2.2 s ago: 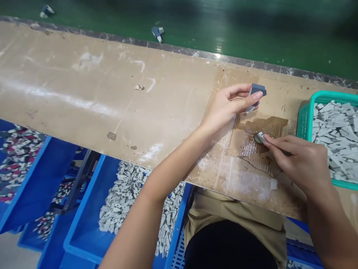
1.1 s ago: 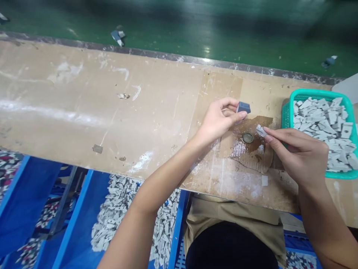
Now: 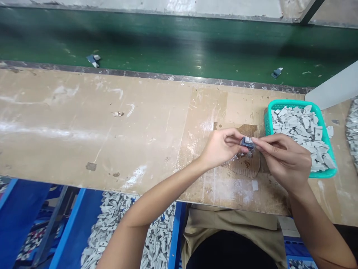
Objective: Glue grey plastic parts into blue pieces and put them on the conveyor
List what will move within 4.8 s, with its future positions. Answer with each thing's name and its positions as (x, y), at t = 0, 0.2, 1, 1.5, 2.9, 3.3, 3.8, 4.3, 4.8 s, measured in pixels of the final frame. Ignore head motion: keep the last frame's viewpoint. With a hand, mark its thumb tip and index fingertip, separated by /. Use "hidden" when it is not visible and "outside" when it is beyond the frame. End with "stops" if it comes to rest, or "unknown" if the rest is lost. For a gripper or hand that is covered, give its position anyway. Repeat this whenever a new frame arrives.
blue plastic piece with white tip: (247, 144) (245, 144) (237, 135) (227, 136) (180, 66) stops
blue plastic piece with white tip: (277, 72) (277, 72) (277, 72) (277, 72) (221, 66) (223, 68) (223, 112) (226, 106) (232, 101)
small grey plastic part: (248, 140) (247, 140) (241, 125) (229, 126) hidden (117, 29) stops
small grey plastic part: hidden hidden hidden hidden (290, 134) (312, 120) (252, 143) (239, 142) (233, 142)
left hand: (250, 150)/(243, 143) (250, 150)/(244, 143) (236, 126)/(236, 119) (220, 130)/(224, 123) (218, 64)/(214, 62) (228, 73)/(225, 67) (226, 111)/(225, 101) (224, 104)/(226, 94) (225, 106)/(229, 97)
right hand: (261, 148)/(253, 140) (263, 147)/(250, 140) (240, 120)/(228, 121) (222, 112)/(211, 127) (288, 135)/(284, 135) (320, 116)/(297, 119) (258, 144)/(254, 138) (242, 146)/(241, 140) (240, 149)/(234, 144)

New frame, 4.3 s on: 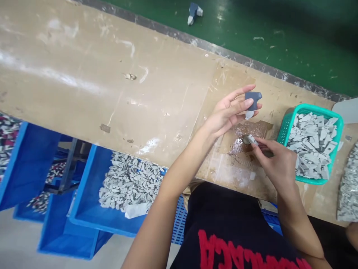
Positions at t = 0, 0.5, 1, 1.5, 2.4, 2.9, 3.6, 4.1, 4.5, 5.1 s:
blue plastic piece with white tip: (252, 101) (261, 95) (259, 102) (263, 140) (258, 144) (236, 129) (223, 45) (207, 32) stops
blue plastic piece with white tip: (341, 51) (341, 51) (341, 51) (341, 51) (341, 51) (341, 51) (341, 51) (349, 42) outside (317, 96)
small grey plastic part: (252, 140) (252, 139) (253, 138) (277, 144) (257, 141) (236, 121) (226, 44) (213, 31) stops
left hand: (255, 101)/(258, 88) (252, 101)/(259, 91) (254, 105)/(256, 101) (266, 144)/(268, 135) (266, 144)/(269, 137) (259, 129)/(257, 117) (254, 31)/(252, 27) (285, 56)/(283, 46) (288, 65)/(285, 52) (263, 112)/(255, 96)
right hand: (254, 144)/(253, 137) (250, 146)/(246, 140) (254, 146)/(250, 138) (285, 149)/(297, 138) (281, 151)/(275, 137) (318, 138)/(322, 122) (286, 146)/(283, 138) (289, 147)/(285, 143) (290, 147)/(285, 149) (279, 150)/(273, 142)

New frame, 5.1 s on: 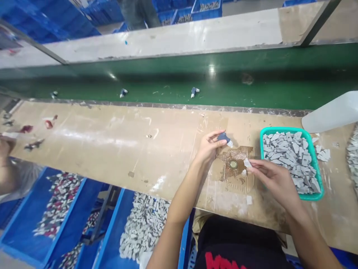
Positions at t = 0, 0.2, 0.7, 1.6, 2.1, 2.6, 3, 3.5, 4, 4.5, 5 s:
blue plastic piece with white tip: (224, 138) (217, 136) (221, 135) (237, 153) (247, 165) (249, 161) (241, 157) (224, 144) (211, 94) (198, 93) (198, 93)
small grey plastic part: (247, 163) (248, 160) (254, 161) (269, 158) (263, 167) (255, 159) (245, 154) (224, 139) (212, 94) (200, 92) (200, 92)
white glue bottle with blue nozzle: (333, 112) (333, 112) (333, 112) (333, 112) (333, 112) (333, 112) (333, 112) (333, 112) (333, 112) (331, 113) (240, 135)
left hand: (228, 142)/(223, 131) (223, 139)/(221, 128) (222, 138)/(229, 130) (234, 159)/(232, 153) (242, 169)/(240, 162) (241, 162)/(242, 158) (243, 159)/(244, 146) (231, 143)/(228, 140) (241, 83)/(238, 78) (349, 125)/(339, 95) (247, 149)/(249, 120)
right hand: (249, 169)/(247, 162) (240, 165)/(239, 158) (235, 168)/(230, 164) (246, 163)/(245, 155) (251, 168)/(245, 159) (251, 165)/(241, 158) (246, 157)/(241, 150) (285, 154)/(286, 141) (289, 160)/(285, 147) (299, 159)/(293, 145) (302, 161)/(302, 148)

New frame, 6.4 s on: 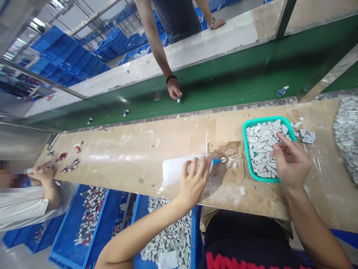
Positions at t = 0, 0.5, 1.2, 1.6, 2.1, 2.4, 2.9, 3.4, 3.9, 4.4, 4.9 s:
blue plastic piece with white tip: (282, 91) (282, 91) (282, 91) (282, 91) (245, 94) (228, 113) (193, 143) (190, 150) (199, 148) (216, 159) (218, 158)
small grey plastic part: hidden hidden hidden hidden (258, 155) (271, 155) (232, 155) (232, 157) (233, 156) (238, 155) (235, 155)
white glue bottle with blue nozzle: (186, 170) (193, 169) (270, 96) (292, 100) (298, 99) stops
left hand: (198, 170)/(210, 157) (200, 174)/(201, 156) (285, 110)/(274, 78) (303, 109)/(299, 84) (245, 98)/(244, 93) (229, 115)/(230, 105) (204, 144)/(204, 134) (209, 148)/(209, 143) (211, 149)/(211, 144) (223, 163)/(221, 159) (219, 161)/(220, 158)
right hand: (274, 146)/(277, 134) (272, 147)/(266, 139) (269, 159)/(262, 160) (277, 157)/(271, 153) (272, 157)/(265, 153) (274, 160)/(271, 153) (226, 161)/(221, 158) (226, 163)/(218, 160) (226, 162)/(218, 158) (230, 159)/(221, 154) (229, 161)/(216, 157)

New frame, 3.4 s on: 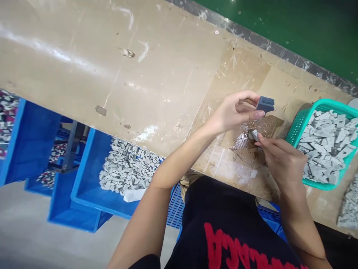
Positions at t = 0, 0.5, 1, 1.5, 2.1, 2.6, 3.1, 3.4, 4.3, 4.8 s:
blue plastic piece with white tip: (265, 105) (262, 109) (273, 138) (274, 138) (263, 126) (240, 81) (246, 26) (226, 13) stops
small grey plastic part: (255, 134) (259, 135) (278, 140) (269, 136) (258, 124) (238, 80) (247, 28) (231, 14) stops
small grey plastic part: hidden hidden hidden hidden hidden hidden hidden hidden (303, 133) (259, 135)
left hand: (266, 115)/(264, 107) (261, 118)/(263, 110) (262, 144)/(268, 139) (266, 141)/(276, 139) (279, 134)/(279, 117) (262, 78)/(259, 66) (268, 16)/(266, 7) (259, 66)/(260, 61) (307, 138)/(295, 132) (245, 58)/(246, 71)
right hand: (262, 144)/(254, 136) (265, 143)/(261, 135) (287, 147)/(299, 138) (287, 149)/(285, 138) (293, 137)/(296, 117) (336, 138)/(340, 123) (318, 136)/(308, 127) (317, 124)/(309, 113) (312, 139)/(294, 133) (263, 143)/(257, 134)

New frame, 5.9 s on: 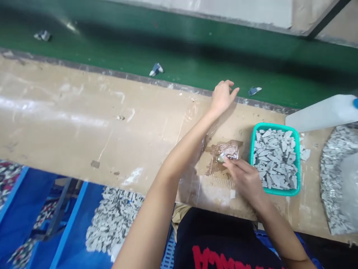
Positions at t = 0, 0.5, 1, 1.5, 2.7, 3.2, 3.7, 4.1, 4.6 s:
blue plastic piece with white tip: (254, 91) (243, 84) (198, 127) (205, 133) (226, 162) (216, 153) (204, 112) (201, 80) (189, 75)
small grey plastic part: (223, 158) (219, 155) (227, 152) (230, 153) (230, 158) (218, 147) (207, 110) (204, 79) (194, 75)
left hand: (238, 90)/(234, 87) (243, 88)/(245, 82) (196, 124)/(200, 123) (205, 139)/(204, 130) (221, 165)/(228, 158) (217, 157)/(219, 151) (214, 113)/(213, 106) (210, 75)/(209, 74) (229, 137)/(229, 134)
right hand: (229, 167)/(219, 158) (232, 166)/(221, 156) (231, 168)/(222, 159) (229, 168)/(220, 161) (234, 171)/(223, 167) (240, 166)/(241, 155) (289, 156)/(300, 142) (272, 151)/(269, 141) (275, 150)/(268, 148)

